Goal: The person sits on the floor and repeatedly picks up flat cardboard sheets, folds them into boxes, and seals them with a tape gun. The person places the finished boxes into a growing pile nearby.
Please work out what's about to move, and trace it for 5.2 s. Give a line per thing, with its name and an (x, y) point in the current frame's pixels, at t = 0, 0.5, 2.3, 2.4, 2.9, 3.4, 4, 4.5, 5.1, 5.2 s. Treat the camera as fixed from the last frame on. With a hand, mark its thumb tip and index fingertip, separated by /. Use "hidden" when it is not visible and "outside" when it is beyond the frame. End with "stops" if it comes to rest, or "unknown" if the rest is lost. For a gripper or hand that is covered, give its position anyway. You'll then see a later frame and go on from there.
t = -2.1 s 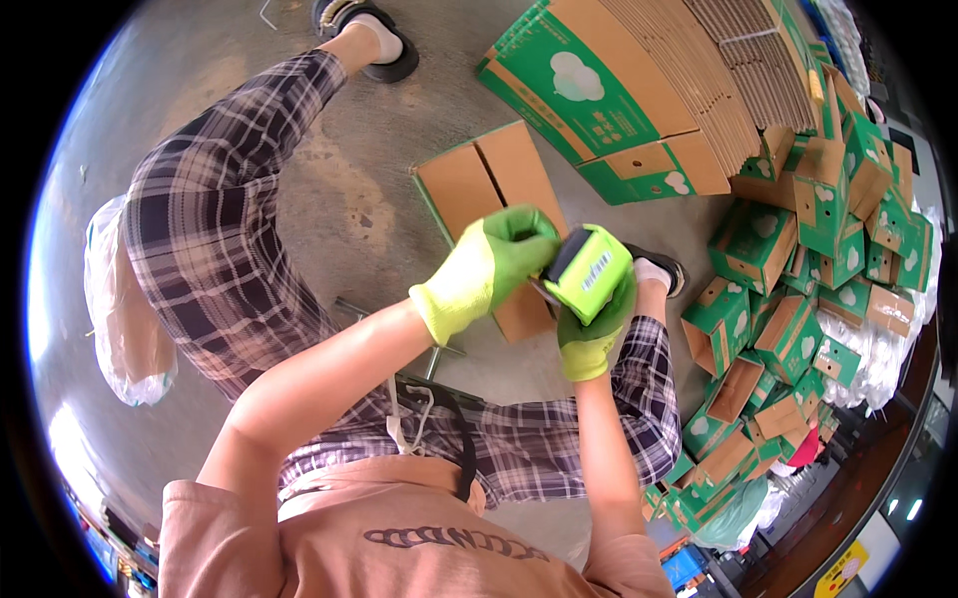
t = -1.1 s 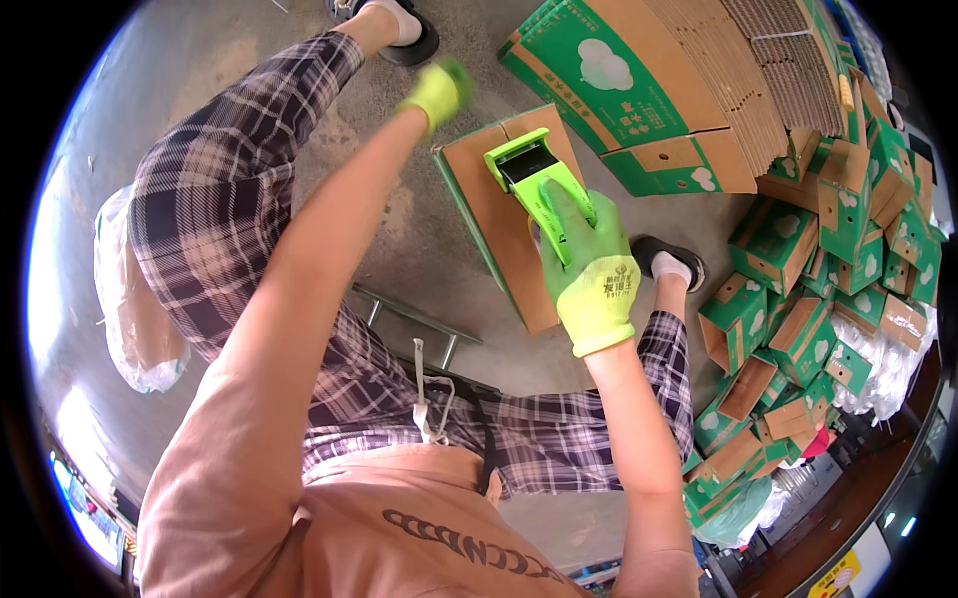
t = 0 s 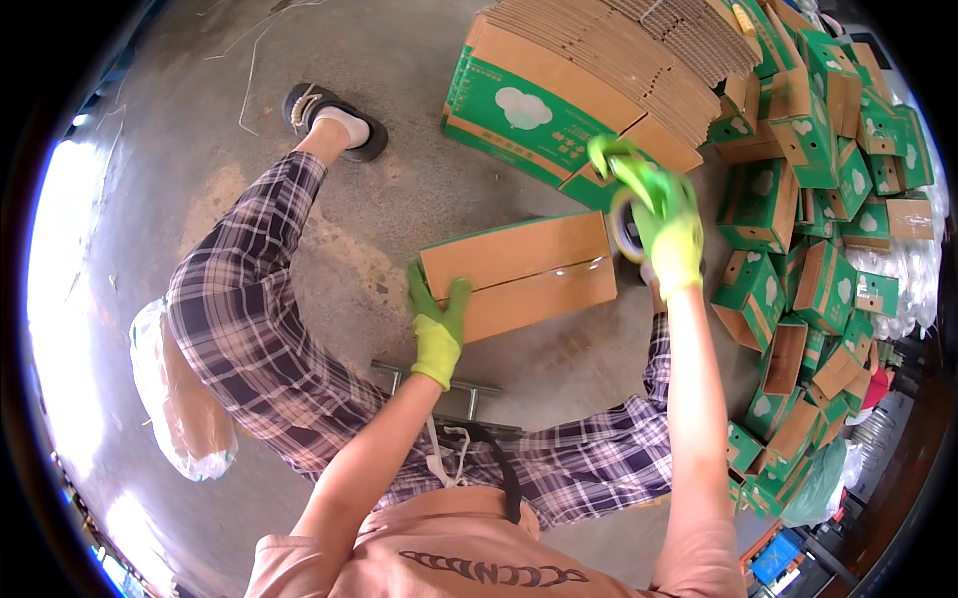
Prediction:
green tape gun with yellow tape roll: (632, 197) (543, 206) (706, 273) (692, 296) (565, 337) (668, 185) (581, 289) (563, 273) (573, 288) (602, 370)
green and brown cardboard box: (554, 120) (554, 120) (569, 174) (561, 183) (529, 291) (550, 274) (537, 288) (530, 307) (534, 284) (534, 280)
left hand: (464, 281)/(423, 254) (500, 300)/(487, 261) (475, 100)/(432, 86) (468, 105)/(434, 94) (469, 290)/(456, 278) (498, 266)/(476, 192) (526, 230)/(528, 186) (529, 217)/(527, 216) (523, 218)/(529, 193) (502, 200)/(508, 180)
right hand: (630, 211)/(631, 185) (533, 194)/(542, 192) (697, 256)/(693, 237) (680, 273)/(676, 249) (562, 307)/(575, 285) (650, 205)/(645, 199) (584, 324)/(600, 298) (576, 319)/(580, 278) (589, 339)/(588, 301) (612, 404)/(611, 366)

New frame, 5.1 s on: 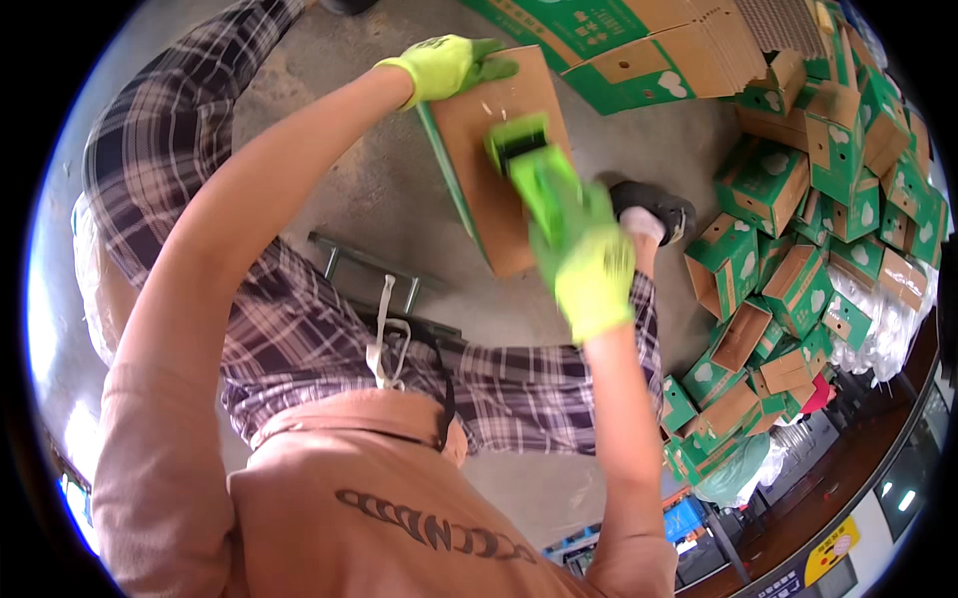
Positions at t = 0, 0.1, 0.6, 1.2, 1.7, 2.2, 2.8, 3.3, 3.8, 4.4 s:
green tape gun with yellow tape roll: (536, 172) (556, 273) (662, 128) (516, 143) (470, 227) (834, 375) (713, 149) (676, 203) (481, 117) (591, 187)
green and brown cardboard box: (491, 161) (491, 156) (483, 159) (484, 163) (492, 139) (700, 275) stops
green and brown cardboard box: (614, 45) (614, 45) (614, 45) (614, 45) (614, 45) (614, 45) (605, 15) (557, 106) (499, 142) (512, 132)
left hand: (491, 90)/(503, 65) (470, 65)/(482, 48) (420, 152)/(400, 103) (439, 173)/(426, 136) (475, 152)/(533, 105) (650, 182)/(683, 180) outside (478, 17)/(462, 20) (399, 183)/(408, 148) (496, 92)/(481, 13)
right hand: (546, 234)/(551, 190) (562, 315)/(567, 270) (668, 136)/(674, 110) (539, 153)/(526, 118) (482, 192)/(488, 188) (842, 362)/(840, 354) (711, 126)/(701, 119) (653, 178)/(648, 164) (493, 141)/(501, 119) (576, 172)/(591, 158)

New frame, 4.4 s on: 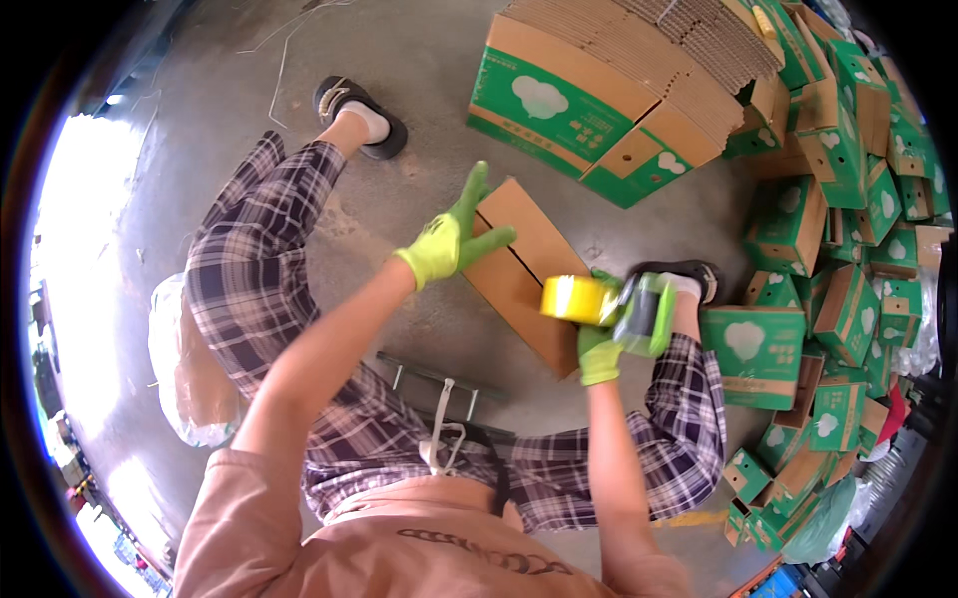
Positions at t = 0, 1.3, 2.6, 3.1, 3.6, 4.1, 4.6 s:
green tape gun with yellow tape roll: (606, 306) (511, 179) (511, 254) (516, 333) (858, 359) (715, 222) (684, 350)
green and brown cardboard box: (527, 274) (557, 287) (509, 264) (549, 247) hidden hidden hidden
green and brown cardboard box: (587, 120) (587, 120) (587, 120) (587, 120) (587, 120) (569, 131) (515, 226)
left hand: (504, 244)/(477, 170) (532, 327)/(555, 282) (466, 282)/(450, 260) (504, 273)/(529, 232) (631, 221)/(642, 183) (507, 71)/(471, 59) (432, 152)/(403, 157)
right hand: (591, 296)/(602, 279) (504, 180)/(510, 179) (512, 271)/(505, 238) (518, 323)/(525, 311) (853, 341)/(853, 322) (709, 211)/(706, 202) (636, 312)/(650, 303)

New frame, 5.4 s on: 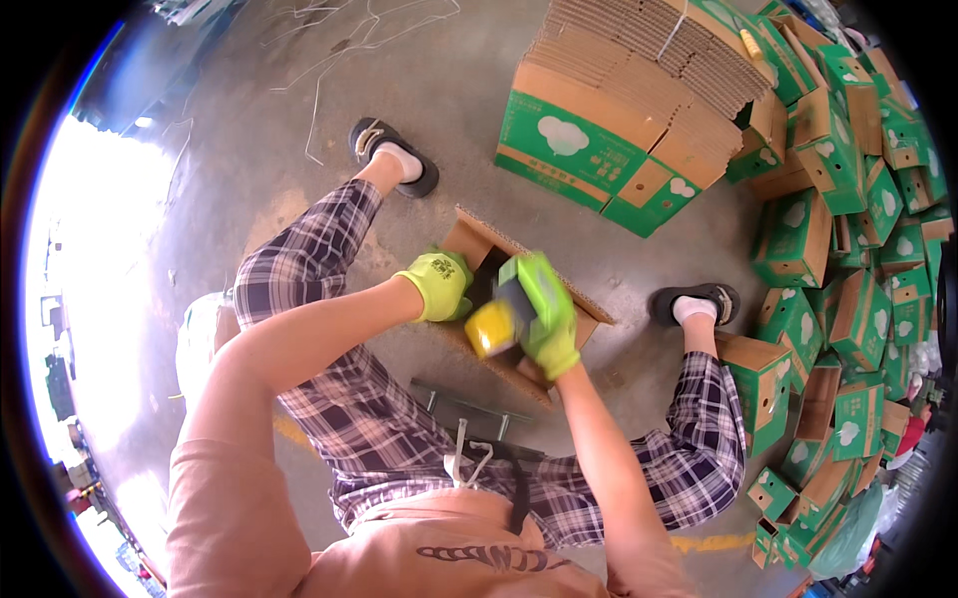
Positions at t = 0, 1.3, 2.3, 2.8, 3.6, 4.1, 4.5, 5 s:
green tape gun with yellow tape roll: (512, 306) (580, 294) (618, 408) (599, 197) (538, 339) (787, 345) (826, 393) (761, 369)
green and brown cardboard box: (516, 306) (526, 306) (527, 299) (507, 282) (543, 276) (879, 330) hidden hidden
left hand: (461, 305)/(457, 288) (520, 262)/(535, 229) (533, 319)/(524, 293) (490, 346)/(506, 299) (507, 325)/(520, 268) (774, 438)/(853, 370) (636, 162)/(647, 111) (595, 138)/(631, 116)
right hand: (514, 311)/(519, 295) (580, 328)/(598, 301) (624, 425)/(622, 399) (590, 189)/(593, 187) (533, 356)/(538, 344) (775, 358)/(784, 351) (832, 398)/(834, 368) (750, 368)/(745, 348)

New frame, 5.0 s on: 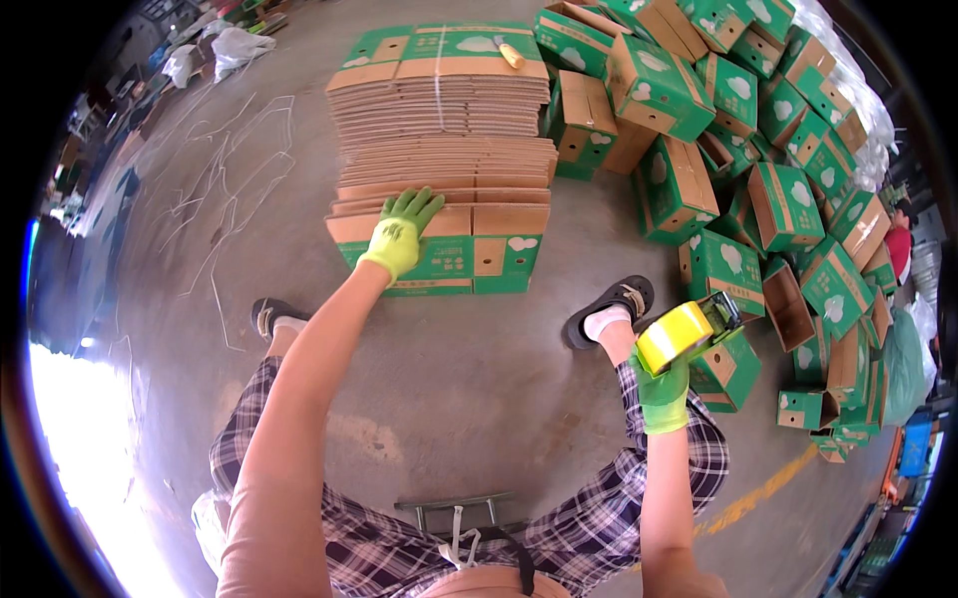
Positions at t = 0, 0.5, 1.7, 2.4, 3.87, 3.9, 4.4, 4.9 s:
green tape gun with yellow tape roll: (686, 332) (595, 370) (450, 417) (515, 354) (394, 366) (391, 368) (560, 461) (458, 287)
green and brown cardboard box: (442, 247) (457, 382) (445, 407) (447, 406) (461, 419) (453, 421) (450, 405) (436, 397)
left hand: (421, 239)/(437, 202) (444, 387)/(451, 371) (406, 438)/(407, 430) (420, 408)/(368, 359) (477, 447)/(480, 414) (478, 447)/(480, 414) (458, 441)/(437, 418) (435, 448)/(418, 407)
right hand: (673, 339)/(659, 325) (582, 375)/(582, 365) (447, 421)/(449, 406) (508, 378)/(518, 355) (375, 357)/(376, 348) (375, 358)/(378, 348) (578, 473)/(558, 455) (453, 284)/(455, 277)

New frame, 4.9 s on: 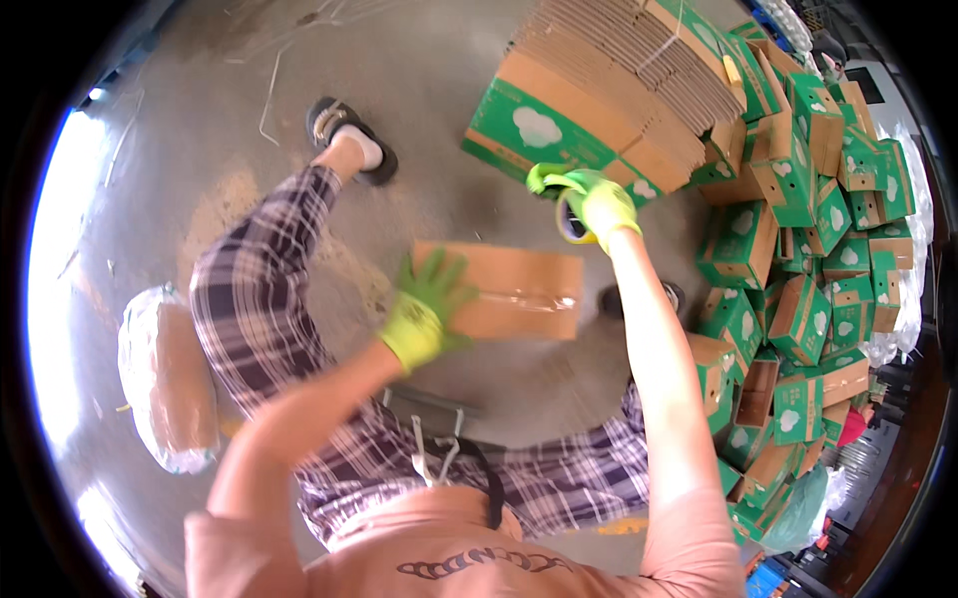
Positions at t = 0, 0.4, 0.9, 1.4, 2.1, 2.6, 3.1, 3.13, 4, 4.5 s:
green tape gun with yellow tape roll: (569, 202) (552, 249) (494, 325) (853, 396) (728, 386) (646, 326) (604, 358) (601, 354) (657, 240) (596, 301)
green and brown cardboard box: (498, 292) (526, 300) (510, 255) (911, 333) (786, 324) stops
green and brown cardboard box: (572, 135) (572, 135) (572, 135) (572, 135) (575, 179) (517, 270) (506, 316) (504, 319) (528, 301) (520, 304)
left hand: (464, 340)/(473, 291) (501, 348)/(501, 299) (453, 277)/(466, 232) (731, 355)/(779, 324) (571, 167)/(590, 162) (440, 204)/(431, 196) (449, 254)/(441, 250) (447, 266)/(439, 263) (492, 285)/(477, 217) (522, 260)/(522, 204)
right hand: (568, 198)/(570, 192) (541, 243)/(549, 242) (492, 331)/(509, 316) (853, 404)/(856, 393) (718, 377)/(715, 346) (632, 316)/(630, 314) (576, 354)/(584, 337) (571, 356)/(582, 341) (623, 264)/(612, 256) (581, 323)/(610, 305)

